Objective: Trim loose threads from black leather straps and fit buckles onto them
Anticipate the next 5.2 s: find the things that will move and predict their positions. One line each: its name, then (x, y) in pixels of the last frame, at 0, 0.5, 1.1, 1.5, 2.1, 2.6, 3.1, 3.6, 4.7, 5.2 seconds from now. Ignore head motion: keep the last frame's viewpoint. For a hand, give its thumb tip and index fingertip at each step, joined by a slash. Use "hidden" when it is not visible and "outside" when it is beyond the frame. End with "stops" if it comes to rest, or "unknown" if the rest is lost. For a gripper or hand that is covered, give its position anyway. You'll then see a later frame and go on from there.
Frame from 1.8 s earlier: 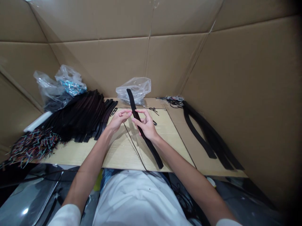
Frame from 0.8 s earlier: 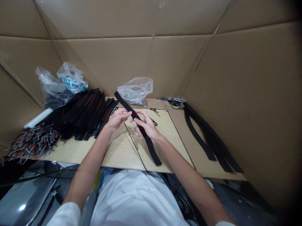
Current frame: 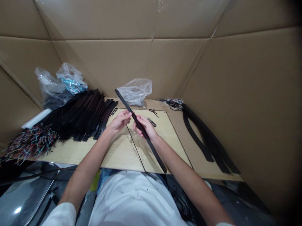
right hand: (136, 117)/(134, 117) (138, 115)/(131, 118) (136, 116)/(135, 110) (136, 115)/(134, 119) (137, 116)/(131, 120) (140, 115)/(134, 118) (139, 114)/(135, 114) (138, 114)/(136, 113) (138, 115)/(136, 116) (132, 121)/(135, 120)

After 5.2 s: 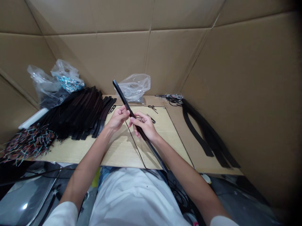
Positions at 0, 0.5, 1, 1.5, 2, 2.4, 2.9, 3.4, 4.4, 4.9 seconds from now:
right hand: (130, 118)/(133, 117) (133, 113)/(138, 109) (129, 117)/(138, 112) (131, 119)/(136, 113) (135, 114)/(134, 115) (136, 113)/(128, 115) (129, 118)/(134, 110) (135, 113)/(134, 114) (137, 111)/(132, 114) (130, 118)/(131, 118)

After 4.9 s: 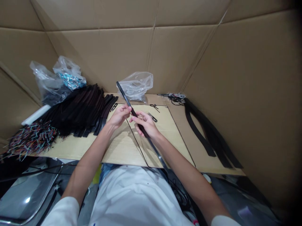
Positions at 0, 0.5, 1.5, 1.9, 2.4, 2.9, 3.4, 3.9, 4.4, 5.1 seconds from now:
left hand: (132, 107)/(129, 111) (132, 108)/(136, 109) (131, 106)/(126, 110) (131, 107)/(131, 109) (131, 107)/(130, 111) (132, 110)/(132, 113) (133, 109)/(129, 113) unknown
right hand: (133, 116)/(134, 116) (137, 111)/(128, 117) (137, 113)/(136, 114) (139, 111)/(132, 121) (135, 116)/(135, 106) (133, 119)/(134, 111) (138, 112)/(135, 105) (140, 112)/(136, 108) (132, 118)/(136, 117) (138, 113)/(138, 112)

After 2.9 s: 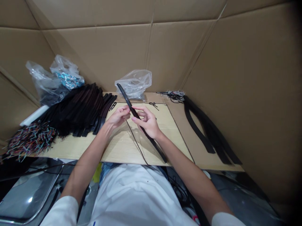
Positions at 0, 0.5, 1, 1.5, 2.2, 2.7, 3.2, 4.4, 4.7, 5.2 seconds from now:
black leather strap with cord-wrapped middle: (142, 125) (142, 124) (143, 123) (141, 127) (140, 124) (141, 125) (144, 122) (139, 125) (139, 125) (131, 125)
long dark cord: (136, 142) (136, 141) (136, 142) (137, 142) (135, 142) (137, 143) (136, 141) (137, 142) (140, 143) (144, 144)
right hand: (131, 118)/(133, 109) (136, 111)/(133, 104) (138, 111)/(134, 106) (130, 117)/(135, 115) (136, 112)/(137, 110) (134, 112)/(136, 114) (139, 106)/(130, 110) (134, 111)/(129, 113) (135, 111)/(129, 112) (134, 110)/(132, 115)

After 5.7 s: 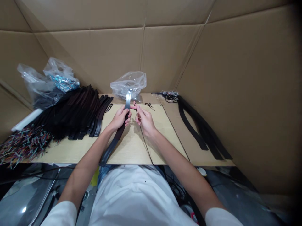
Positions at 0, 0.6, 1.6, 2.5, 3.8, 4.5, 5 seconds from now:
black leather strap with cord-wrapped middle: (121, 128) (124, 131) (124, 127) (124, 129) (112, 124) (109, 122) (106, 121)
black thread snips: (109, 108) (109, 108) (109, 108) (109, 108) hidden (116, 108) (118, 109)
long dark cord: (145, 144) (150, 148) (147, 143) (146, 143) (131, 140) (133, 139) (128, 135)
left hand: (132, 108)/(132, 108) (140, 116)/(136, 117) (136, 109)/(134, 114) (138, 109)/(135, 116) (119, 101)/(117, 108) (114, 100)/(113, 107) (108, 98)/(108, 104)
right hand: (137, 105)/(131, 109) (135, 110)/(134, 114) (136, 108)/(139, 114) (134, 111)/(138, 117) (121, 107)/(121, 110) (119, 109)/(118, 109) (181, 118)/(184, 115)

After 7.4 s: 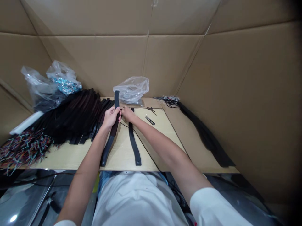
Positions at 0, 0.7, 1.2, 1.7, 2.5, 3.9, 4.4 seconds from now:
black thread snips: (122, 112) (130, 111) (135, 112) (136, 111) (131, 115) (126, 118) (127, 119)
long dark cord: (142, 144) (144, 145) (144, 146) (146, 147) (145, 149) hidden hidden
left hand: (122, 105)/(119, 111) (122, 106)/(119, 112) (124, 107)/(121, 113) (128, 109)/(123, 113) (123, 108)/(120, 113) (123, 109)/(119, 114) (124, 111)/(121, 116)
right hand: (122, 115)/(118, 115) (129, 110)/(126, 113) (126, 111)/(128, 112) (127, 112)/(131, 115) (129, 108)/(126, 117) (124, 115)/(127, 121) (126, 116)/(128, 120)

